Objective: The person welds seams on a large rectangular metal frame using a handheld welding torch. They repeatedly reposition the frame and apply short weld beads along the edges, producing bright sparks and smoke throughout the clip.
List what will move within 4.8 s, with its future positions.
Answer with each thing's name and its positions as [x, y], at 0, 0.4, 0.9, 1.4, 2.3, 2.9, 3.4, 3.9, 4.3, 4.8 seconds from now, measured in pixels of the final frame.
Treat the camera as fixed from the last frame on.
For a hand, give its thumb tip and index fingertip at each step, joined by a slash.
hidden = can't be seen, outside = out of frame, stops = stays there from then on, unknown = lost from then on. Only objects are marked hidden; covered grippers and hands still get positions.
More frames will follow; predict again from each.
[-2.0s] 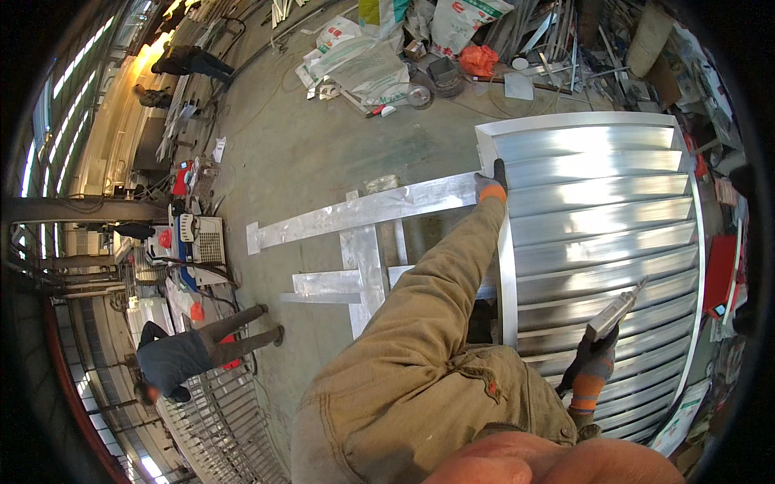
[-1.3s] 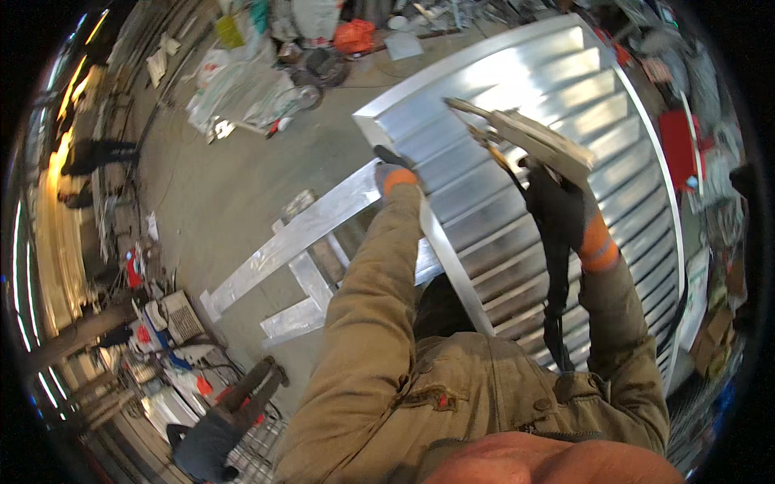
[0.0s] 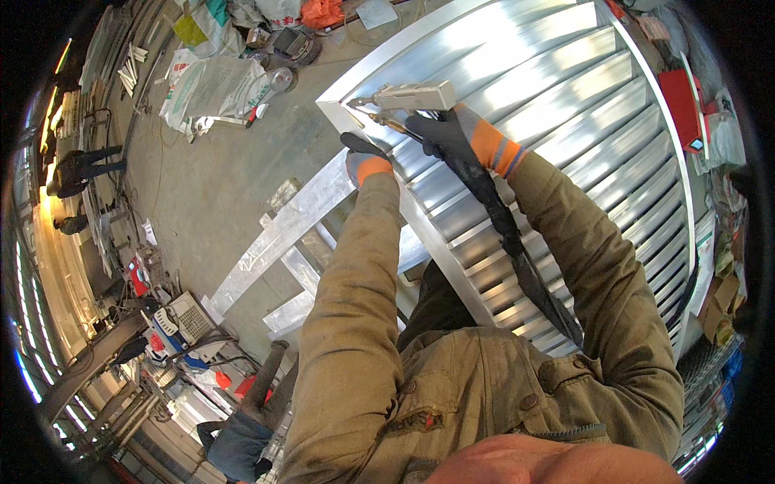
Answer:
handheld welding torch: [414, 102] [413, 102] [411, 102] [409, 102] [407, 101] [409, 102] [407, 98] [388, 80] [413, 96] [412, 101]
left hand: [345, 136]/[367, 151] [358, 142]/[368, 152] [358, 141]/[369, 154] [364, 144]/[371, 153] [362, 150]/[366, 152] [364, 152]/[372, 148] [371, 152]/[375, 150] [376, 155]/[372, 159] [353, 140]/[370, 147] [365, 149]/[367, 153]

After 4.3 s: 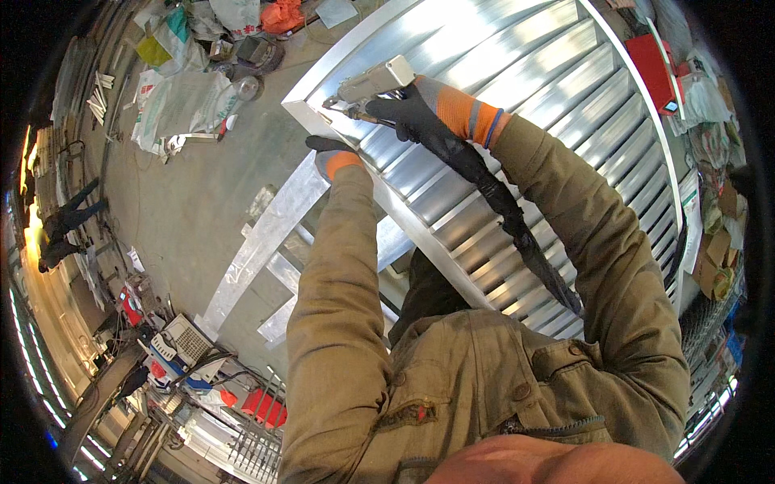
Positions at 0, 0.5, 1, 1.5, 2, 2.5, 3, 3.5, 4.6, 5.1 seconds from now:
handheld welding torch: [377, 85] [377, 91] [374, 93] [372, 92] [372, 91] [368, 86] [354, 74] [427, 122] [406, 131] [406, 131]
left hand: [324, 138]/[341, 143] [337, 146]/[339, 150] [330, 140]/[341, 143] [323, 134]/[342, 144] [344, 152]/[338, 153] [348, 158]/[343, 157] [331, 142]/[341, 139] [311, 144]/[334, 143] stops
right hand: [371, 111]/[366, 106] [372, 113]/[365, 108] [371, 124]/[374, 114] [360, 119]/[366, 121] [358, 119]/[363, 121] [364, 119]/[368, 121] [351, 110]/[357, 114] [431, 152]/[415, 125] [406, 154]/[401, 149] [409, 158]/[399, 141]

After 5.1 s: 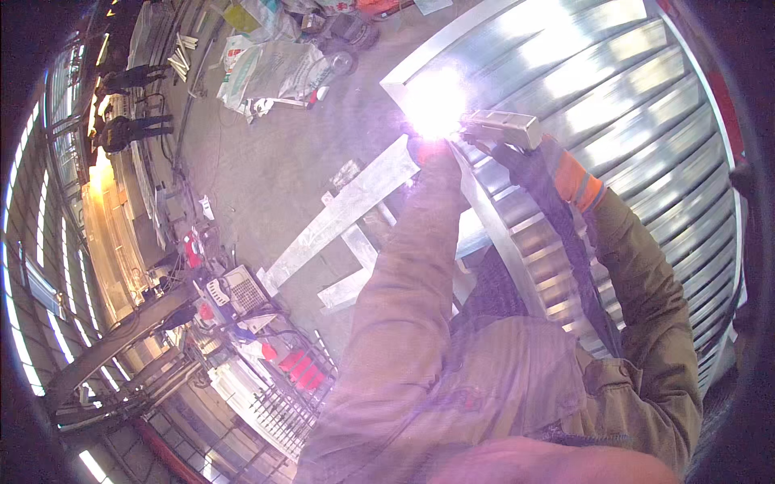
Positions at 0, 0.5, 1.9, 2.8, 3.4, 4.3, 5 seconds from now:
handheld welding torch: [501, 131] [504, 130] [492, 106] [534, 164] stops
left hand: [405, 124]/[433, 119] [408, 121]/[433, 125] [417, 119]/[431, 129] [408, 126]/[422, 128] [407, 127]/[419, 128] [422, 125]/[419, 132] [420, 131]/[412, 137]
right hand: [502, 158]/[493, 139] [497, 151]/[484, 130] [487, 140]/[483, 138] [531, 190]/[523, 169] [526, 190]/[518, 173] [522, 191]/[518, 183] [525, 191]/[517, 177]

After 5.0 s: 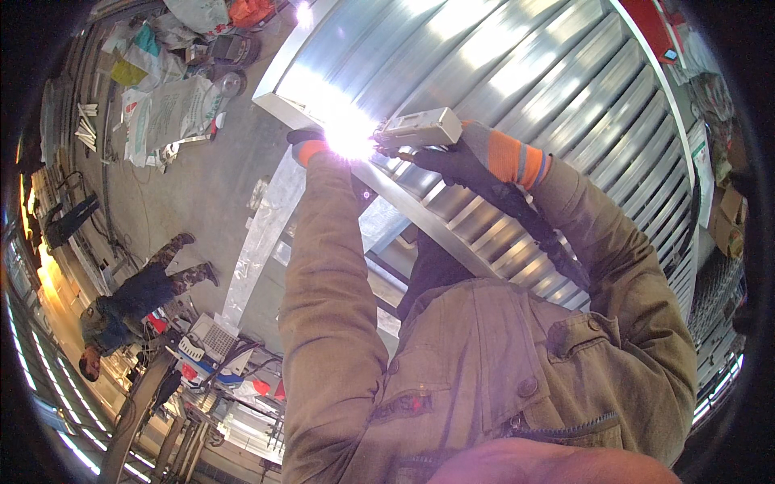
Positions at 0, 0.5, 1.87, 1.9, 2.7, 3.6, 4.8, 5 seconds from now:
handheld welding torch: [420, 131] [404, 116] [411, 123] [411, 123] [410, 126] [415, 127] [464, 156] [464, 169]
right hand: [417, 160]/[408, 147] [397, 149]/[413, 154] [410, 155]/[403, 133] [410, 155]/[403, 133] [404, 154]/[404, 147] [415, 158]/[409, 147] [462, 190]/[453, 167] [467, 202]/[454, 175]

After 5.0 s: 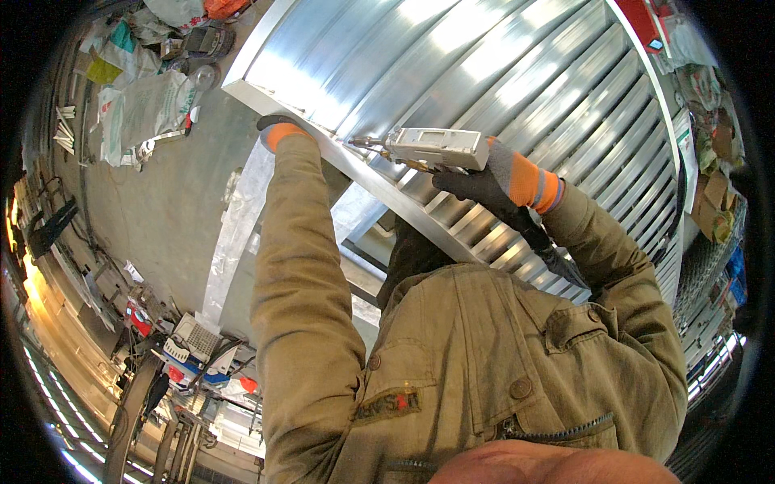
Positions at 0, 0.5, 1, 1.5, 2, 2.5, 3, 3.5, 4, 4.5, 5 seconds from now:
handheld welding torch: [440, 149] [431, 149] [428, 148] [429, 151] [431, 150] [432, 150] [433, 145] [442, 142] [487, 149] [545, 211] [617, 323]
left hand: [284, 112]/[280, 117] [284, 114]/[277, 119] [287, 116]/[278, 120] [294, 119]/[282, 122] [294, 131]/[280, 123] unknown
right hand: [444, 182]/[429, 155] [436, 182]/[420, 152] [433, 179]/[416, 151] [427, 181]/[416, 159] [431, 175]/[420, 158] [435, 178]/[427, 166] [434, 177]/[428, 163] [445, 177]/[440, 163] [499, 175]/[488, 159] [542, 241]/[537, 237] [612, 332]/[611, 326]

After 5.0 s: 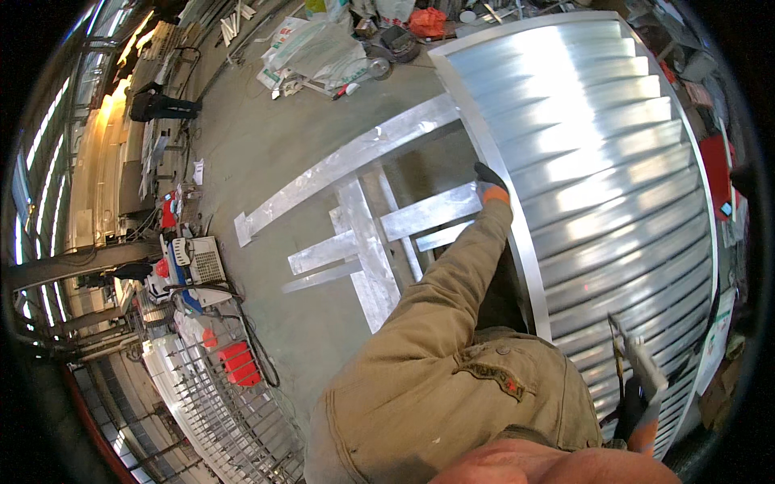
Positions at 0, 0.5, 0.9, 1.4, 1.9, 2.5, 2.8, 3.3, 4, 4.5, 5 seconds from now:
handheld welding torch: [642, 368] [612, 364] [610, 251] [587, 189] [561, 175] [566, 172] [567, 173] [557, 173] [549, 173] stops
left hand: [480, 165]/[482, 170] [482, 163]/[487, 175] [479, 167]/[488, 182] [466, 172]/[474, 171] [460, 172]/[475, 176] [466, 174]/[474, 191] [459, 175]/[468, 177] [459, 172]/[466, 173] [458, 173]/[466, 181] [459, 183]/[460, 178] [465, 176]/[474, 177]
right hand: [635, 375]/[633, 375] [606, 381]/[607, 372] [604, 269]/[600, 269] [584, 205]/[577, 197] [558, 192]/[554, 188] [566, 182]/[558, 183] [565, 184]/[556, 189] [552, 184]/[550, 195] [543, 188]/[543, 190] [546, 200]/[550, 199] [547, 199]/[550, 199]

